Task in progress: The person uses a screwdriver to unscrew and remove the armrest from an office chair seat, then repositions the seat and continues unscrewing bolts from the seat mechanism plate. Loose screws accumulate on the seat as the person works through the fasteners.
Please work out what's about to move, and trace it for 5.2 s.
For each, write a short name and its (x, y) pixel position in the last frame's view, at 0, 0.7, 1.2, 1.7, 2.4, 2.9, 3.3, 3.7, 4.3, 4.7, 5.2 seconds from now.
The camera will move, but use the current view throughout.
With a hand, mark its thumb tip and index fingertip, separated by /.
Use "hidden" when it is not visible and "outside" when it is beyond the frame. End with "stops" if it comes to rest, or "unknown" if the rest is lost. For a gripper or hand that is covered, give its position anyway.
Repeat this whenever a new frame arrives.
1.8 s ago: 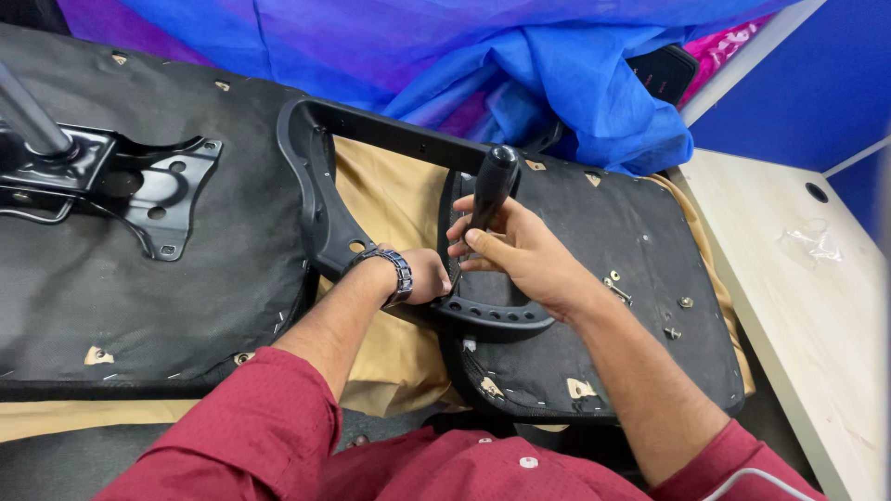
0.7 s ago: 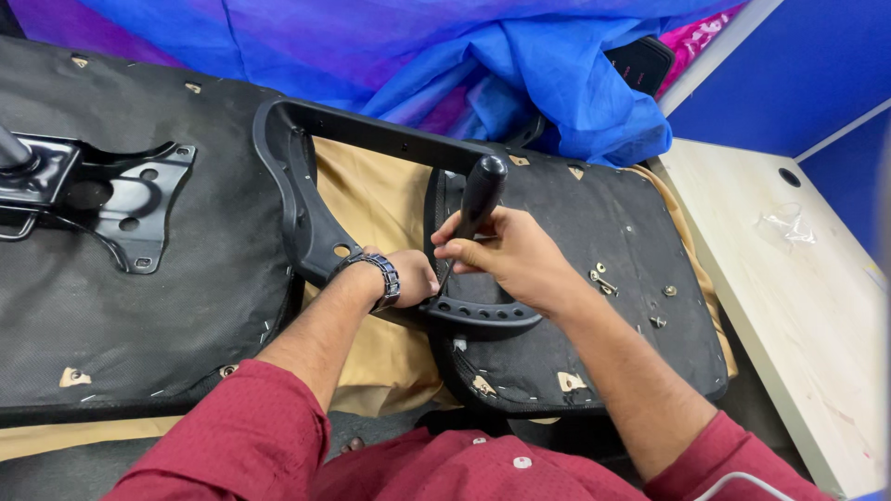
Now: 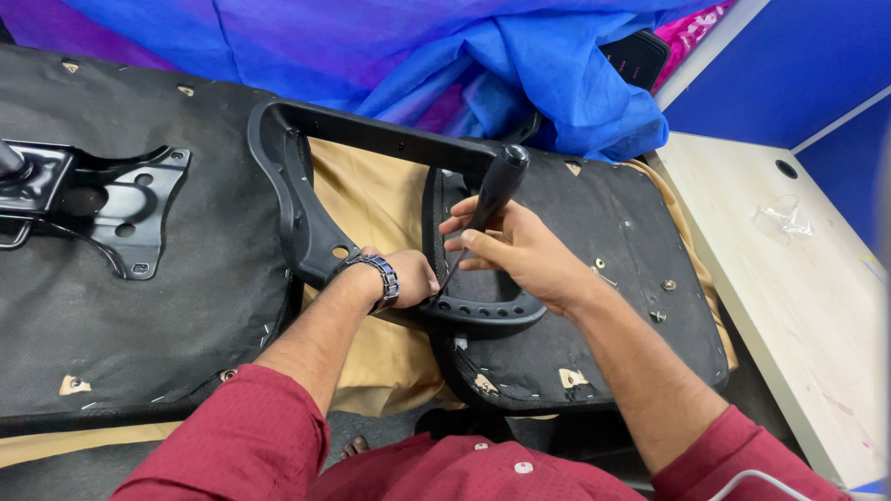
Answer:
black-handled screwdriver: (484, 212) (472, 218) (472, 211) (478, 216) (486, 220) (459, 218) (475, 229) (503, 219) (554, 275) (621, 293) (623, 281)
black plastic armrest: (387, 223) (387, 221) (389, 221) (388, 218) (389, 218) (391, 216) (389, 216) (386, 212) (386, 205) (385, 195) (394, 208)
left hand: (436, 290)/(430, 296) (438, 290)/(426, 297) (440, 288)/(431, 298) (439, 288)/(428, 294) (437, 284)/(423, 295) (440, 281)/(434, 284) (447, 288)/(442, 287) (449, 294)/(442, 293) (438, 276)/(435, 282) (470, 273)/(466, 276) (499, 273)/(485, 290)
right hand: (464, 233)/(455, 212) (447, 248)/(455, 224) (451, 232)/(458, 213) (445, 238)/(456, 222) (454, 244)/(452, 237) (439, 247)/(440, 235) (457, 264)/(453, 254) (481, 237)/(482, 226) (533, 275)/(533, 274) (598, 278)/(600, 278) (604, 280)/(606, 283)

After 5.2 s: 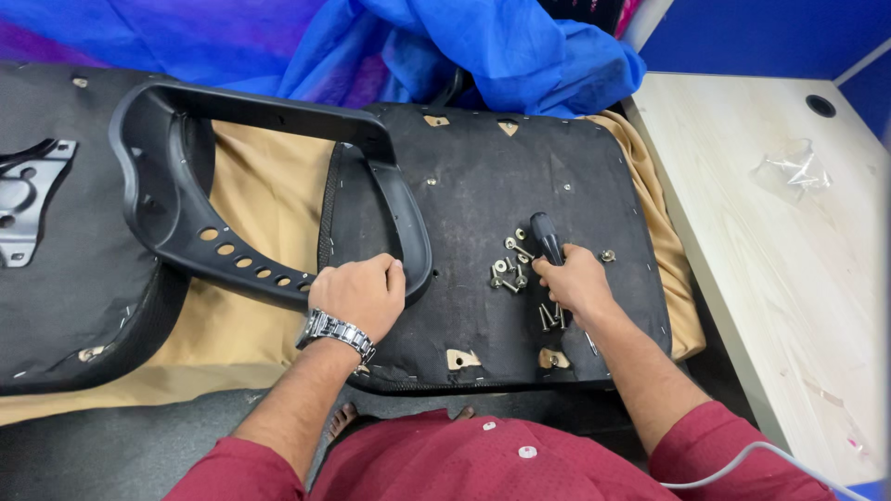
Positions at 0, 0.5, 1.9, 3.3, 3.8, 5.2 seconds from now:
black-handled screwdriver: (558, 264) (551, 248) (418, 251) (409, 256) (407, 255) (406, 187)
left hand: (398, 263)/(389, 281) (355, 257)/(365, 258) (404, 278)/(408, 274) (402, 280)/(406, 275) (402, 280)/(405, 276) (398, 274)/(402, 272)
right hand: (536, 264)/(541, 267) (523, 251)/(529, 250) (402, 272)/(409, 268) (390, 276)/(398, 274) (382, 275)/(390, 267) (393, 182)/(398, 183)

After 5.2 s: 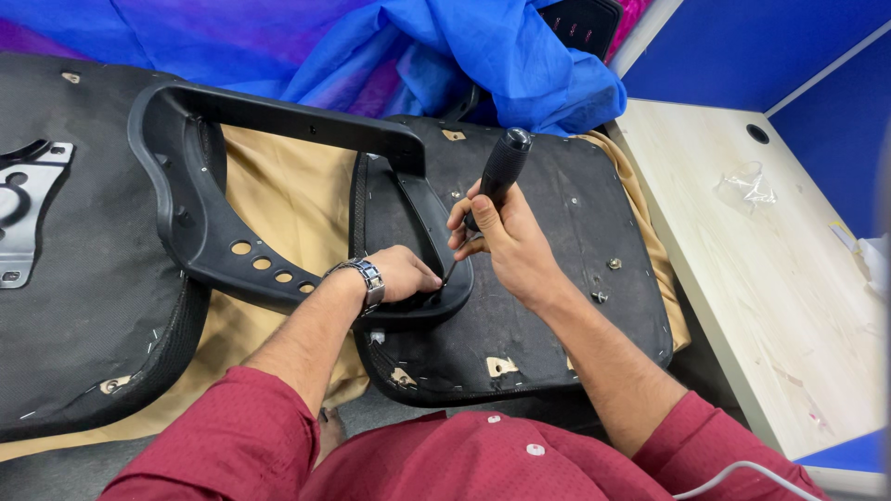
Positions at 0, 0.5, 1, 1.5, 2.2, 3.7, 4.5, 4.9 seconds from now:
black-handled screwdriver: (484, 199) (470, 215) (467, 221) (479, 211) (475, 218) (480, 219) (482, 210) (478, 208)
right hand: (479, 194)/(470, 195) (452, 240)/(453, 218) (446, 246)/(452, 219) (465, 238)/(455, 204) (451, 249)/(453, 228) (454, 249)/(458, 237) (467, 232)/(459, 202) (471, 233)/(461, 201)

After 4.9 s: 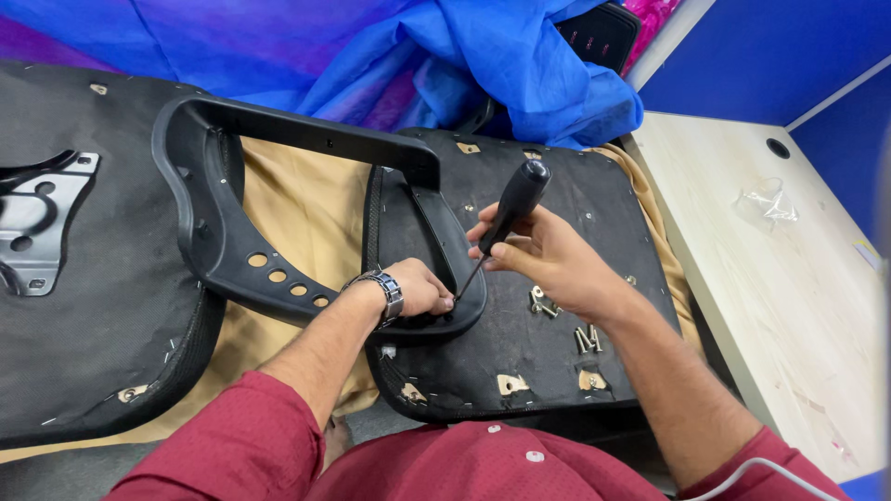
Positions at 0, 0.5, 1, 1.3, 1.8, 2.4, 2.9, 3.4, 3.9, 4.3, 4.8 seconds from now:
black-handled screwdriver: (501, 225) (502, 238) (502, 240) (492, 238) (497, 235) (506, 238) (500, 256) (491, 250) (489, 260) (517, 251) (519, 251)
right hand: (493, 251)/(484, 217) (482, 266)/(475, 251) (478, 270)/(491, 251) (475, 265)/(473, 249) (479, 271)/(486, 246) (483, 268)/(490, 253) (480, 282)/(470, 268) (467, 280)/(457, 259) (474, 289)/(474, 267) (489, 268)/(487, 232) (486, 268)/(483, 262)

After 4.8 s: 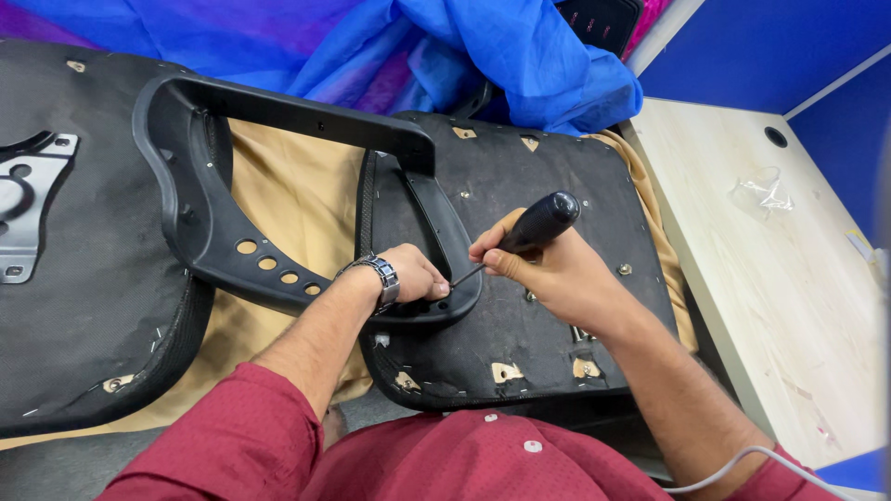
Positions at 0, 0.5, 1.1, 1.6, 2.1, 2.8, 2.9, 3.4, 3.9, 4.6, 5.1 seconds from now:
black-handled screwdriver: (518, 239) (517, 227) (506, 233) (502, 219) (500, 224) (507, 231) (508, 232) (504, 238) (597, 233) (591, 302) (594, 291)
left hand: (445, 291)/(446, 284) (446, 292)/(446, 286) (445, 292)/(445, 286) (445, 292)/(445, 286) (444, 294)/(444, 289) (444, 295)/(444, 289) (444, 295)/(445, 289) (447, 293)/(444, 289) (444, 295)/(425, 288) (455, 271)/(433, 280) (434, 252)/(420, 267)
right hand: (483, 257)/(481, 250) (482, 245)/(483, 240) (489, 263)/(477, 248) (485, 243)/(480, 223) (477, 249)/(474, 239) (477, 250)/(486, 242) (477, 249)/(488, 241) (479, 255)/(496, 245) (574, 229)/(576, 230) (565, 293)/(563, 293) (571, 283)/(565, 286)

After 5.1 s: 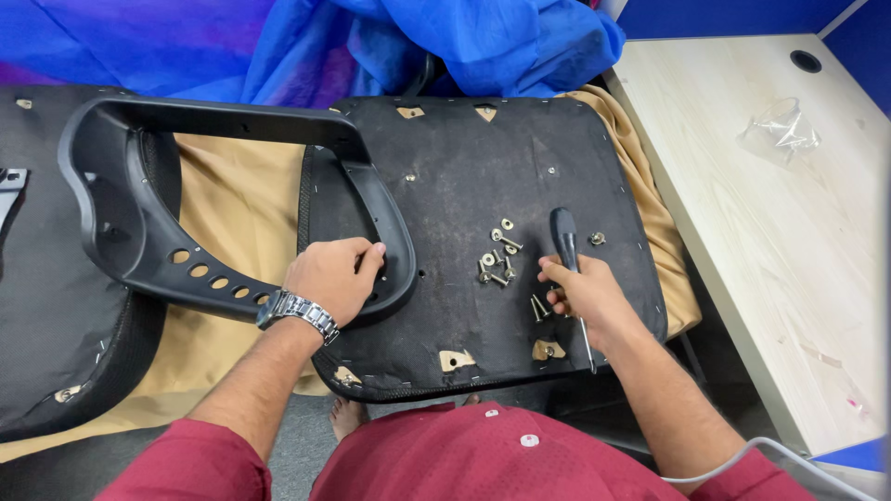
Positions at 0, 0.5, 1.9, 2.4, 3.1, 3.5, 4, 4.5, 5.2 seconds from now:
black-handled screwdriver: (572, 273) (558, 261) (527, 247) (447, 215) (421, 216) (414, 219) (425, 212) (444, 190) (447, 159)
black plastic armrest: (237, 213) (270, 208) (275, 203) (276, 214) stops
left hand: (381, 246)/(374, 262) (388, 243)/(378, 253) (409, 229)/(419, 234) (418, 242)/(419, 235) (417, 242)/(419, 237) (420, 243)/(422, 237) (421, 242)/(422, 236) (415, 237)/(421, 235) (408, 229)/(415, 238)
right hand: (545, 266)/(543, 269) (536, 267)/(530, 254) (502, 248)/(507, 257) (422, 219)/(425, 222) (405, 229)/(417, 217) (407, 237)/(418, 217) (415, 233)/(425, 226) (427, 182)/(425, 196) (431, 150)/(434, 154)

